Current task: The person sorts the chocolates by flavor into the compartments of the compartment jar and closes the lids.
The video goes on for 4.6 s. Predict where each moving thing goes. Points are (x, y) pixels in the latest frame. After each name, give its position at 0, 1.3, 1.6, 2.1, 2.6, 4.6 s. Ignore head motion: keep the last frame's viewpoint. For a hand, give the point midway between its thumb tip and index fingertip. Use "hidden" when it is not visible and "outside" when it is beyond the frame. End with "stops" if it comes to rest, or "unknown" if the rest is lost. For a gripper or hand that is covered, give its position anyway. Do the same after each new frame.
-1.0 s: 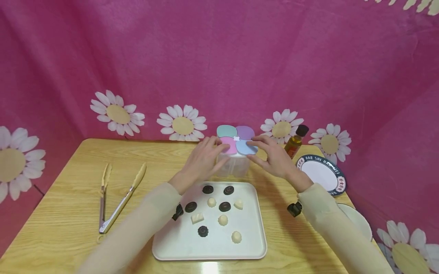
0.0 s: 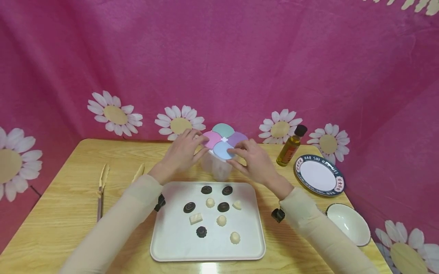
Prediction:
blue flip lid: (224, 151) (224, 151) (225, 148) (226, 142) (226, 139) (227, 138)
left hand: (213, 145) (215, 148) (216, 147) (216, 148) (214, 148) (121, 198)
right hand: (231, 156) (229, 155) (231, 151) (237, 143) (237, 140) (237, 139)

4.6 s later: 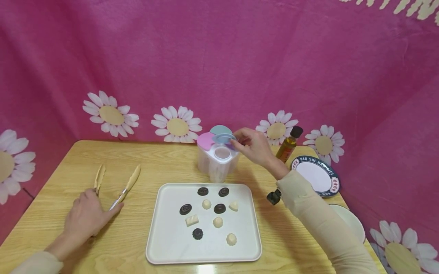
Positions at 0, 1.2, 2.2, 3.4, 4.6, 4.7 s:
metal tongs with yellow tips: (108, 199) (139, 188) (146, 211) (152, 216) (183, 158) (188, 157)
oval dark chocolate: (185, 209) (185, 209) (185, 209) (185, 205) (217, 150) (219, 149)
left hand: (117, 200) (148, 185) (153, 209) (158, 216) (185, 160) (188, 158)

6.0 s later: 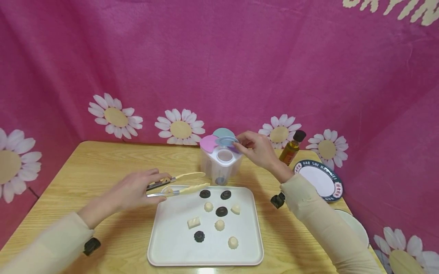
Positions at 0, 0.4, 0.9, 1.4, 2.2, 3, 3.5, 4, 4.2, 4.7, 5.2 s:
metal tongs with yellow tips: (173, 186) (175, 197) (177, 198) (175, 196) (183, 167) (197, 157) (185, 171) (189, 190) (191, 195) (201, 193) (202, 192)
oval dark chocolate: (205, 194) (205, 194) (205, 193) (203, 189) (215, 159) (225, 155) hidden hidden hidden hidden hidden
left hand: (174, 187) (177, 197) (179, 197) (177, 195) (183, 169) (196, 158) (184, 171) (189, 189) (191, 193) (199, 191) (202, 190)

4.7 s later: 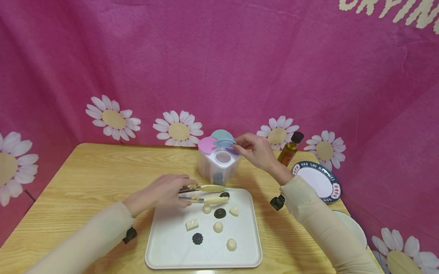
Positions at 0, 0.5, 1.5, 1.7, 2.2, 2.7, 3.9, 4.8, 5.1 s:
metal tongs with yellow tips: (199, 195) (201, 194) (184, 170) (185, 160) (193, 158) (188, 159) (188, 209) (196, 210) (196, 211)
oval dark chocolate: (224, 196) (225, 195) (218, 165) (218, 155) (223, 153) hidden hidden hidden hidden
left hand: (198, 193) (200, 192) (183, 172) (185, 162) (192, 159) (187, 159) (188, 207) (195, 207) (195, 208)

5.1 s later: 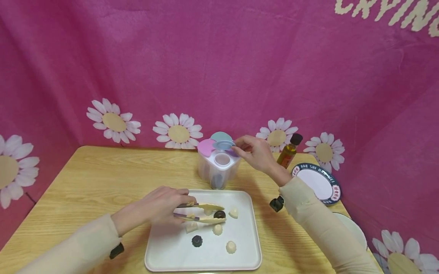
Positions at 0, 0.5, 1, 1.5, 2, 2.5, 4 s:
metal tongs with yellow tips: (195, 212) (197, 212) (193, 205) (188, 175) (192, 158) (191, 161) (164, 245)
oval dark chocolate: (219, 215) (220, 215) (220, 206) (220, 172) (222, 154) hidden hidden
left hand: (194, 210) (194, 209) (192, 203) (186, 178) (190, 160) (190, 163) (167, 245)

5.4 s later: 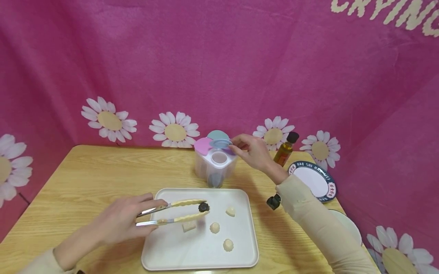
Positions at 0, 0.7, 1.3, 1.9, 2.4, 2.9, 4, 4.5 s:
metal tongs with yellow tips: (167, 213) (180, 173) (187, 162) (175, 166) (148, 173) (126, 178) (121, 190) (119, 190)
round fluted dark chocolate: (204, 207) (214, 166) (218, 154) hidden hidden hidden hidden hidden
left hand: (169, 213) (180, 176) (187, 164) (176, 169) (149, 174) (131, 179) (125, 192) (143, 167)

